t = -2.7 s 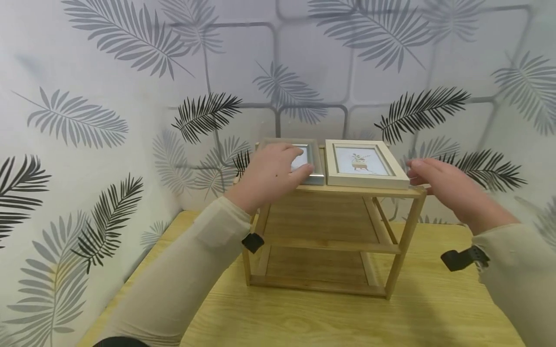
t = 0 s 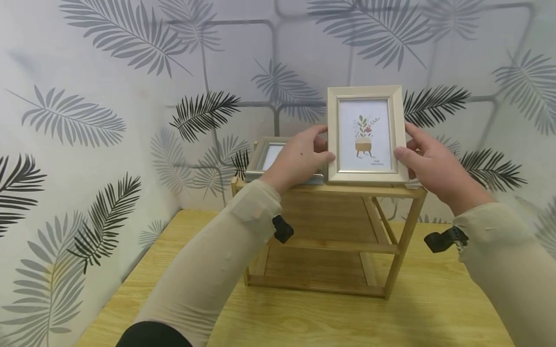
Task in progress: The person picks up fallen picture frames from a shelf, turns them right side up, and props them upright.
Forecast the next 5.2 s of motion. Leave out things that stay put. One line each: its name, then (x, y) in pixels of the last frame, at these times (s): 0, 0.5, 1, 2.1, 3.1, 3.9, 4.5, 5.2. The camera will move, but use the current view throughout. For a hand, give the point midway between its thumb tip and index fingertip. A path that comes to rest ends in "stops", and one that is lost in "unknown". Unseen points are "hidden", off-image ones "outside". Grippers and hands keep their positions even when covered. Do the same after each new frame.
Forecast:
cream picture frame: (365, 134) (365, 131) (367, 129) (370, 128) (380, 129) (388, 130) stops
left hand: (329, 142) (330, 140) (333, 143) (343, 151) (359, 153) (377, 154) (379, 156) (373, 162)
right hand: (389, 136) (390, 134) (389, 138) (382, 141) (382, 140) (376, 138) (370, 143) (371, 145)

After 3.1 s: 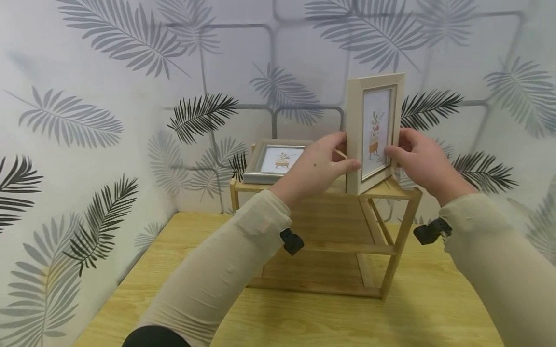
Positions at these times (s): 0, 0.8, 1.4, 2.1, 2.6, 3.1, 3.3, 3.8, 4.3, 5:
cream picture frame: (376, 131) (384, 133) (386, 133) (386, 133) (385, 134) (383, 133) (382, 134) (380, 134) (378, 134) (388, 133)
left hand: (356, 155) (374, 156) (375, 158) (370, 163) (366, 162) (363, 163) (360, 163) (352, 162) (346, 159) (356, 161)
right hand: (379, 143) (372, 140) (367, 145) (367, 148) (368, 152) (366, 150) (365, 149) (364, 146) (366, 146) (371, 145)

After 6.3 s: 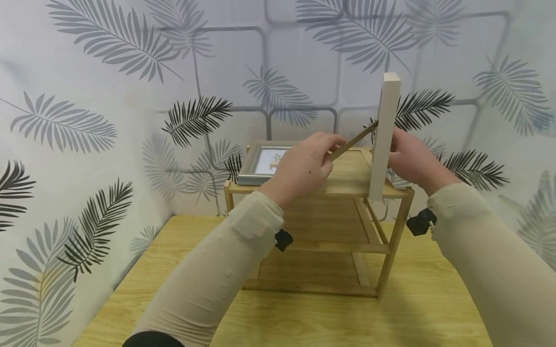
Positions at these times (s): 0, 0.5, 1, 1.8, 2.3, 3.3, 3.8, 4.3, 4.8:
cream picture frame: (383, 134) (382, 133) (382, 134) (377, 134) (372, 130) (359, 128) stops
left hand: (333, 151) (333, 152) (371, 163) (365, 162) (348, 154) (323, 145) stops
right hand: (367, 146) (367, 147) (365, 146) (369, 147) (372, 149) (378, 149) (381, 155) stops

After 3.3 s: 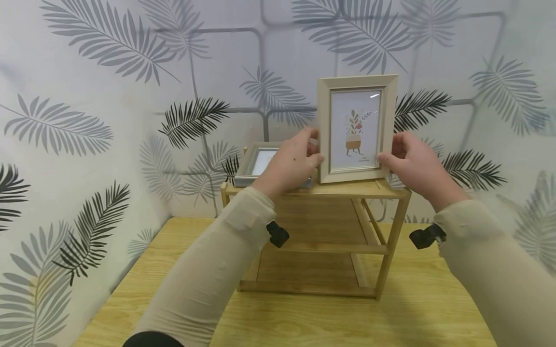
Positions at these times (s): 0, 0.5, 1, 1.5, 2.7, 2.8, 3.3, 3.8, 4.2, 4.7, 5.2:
left hand: (320, 146) (319, 144) (319, 144) (319, 144) (298, 142) (294, 141) (276, 139) (258, 138) (251, 150) (255, 165) (251, 156)
right hand: (375, 150) (378, 155) (379, 155) (378, 154) (372, 145) (364, 146) (330, 157) (313, 165) (305, 171) (304, 174) (303, 176)

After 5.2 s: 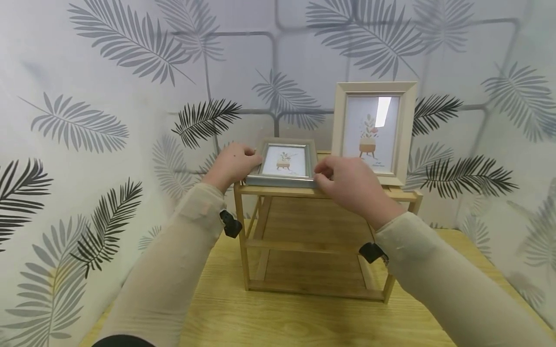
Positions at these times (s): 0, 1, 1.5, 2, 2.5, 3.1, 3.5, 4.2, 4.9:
gray picture frame: (284, 161) (284, 151) (284, 146) (284, 142) (284, 139) (283, 137) (284, 135) stops
left hand: (263, 157) (261, 148) (259, 144) (258, 142) (257, 142) (255, 141) (256, 140) stops
right hand: (314, 177) (314, 170) (314, 165) (316, 153) (317, 151) (317, 151) (318, 150) (314, 148) (310, 152)

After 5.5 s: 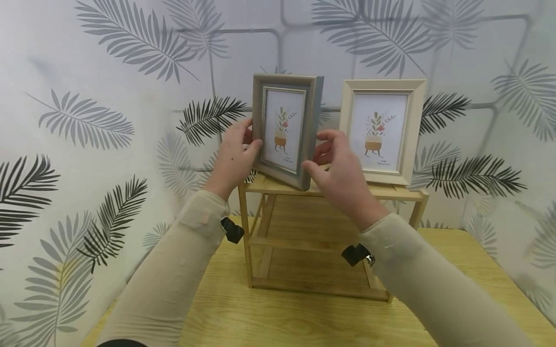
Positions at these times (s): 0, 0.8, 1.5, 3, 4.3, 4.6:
gray picture frame: (284, 129) (281, 129) (278, 129) (272, 130) stops
left hand: (262, 132) (269, 135) (279, 141) (279, 147) stops
right hand: (309, 152) (298, 156) (289, 156) (279, 155) (280, 135) (280, 135)

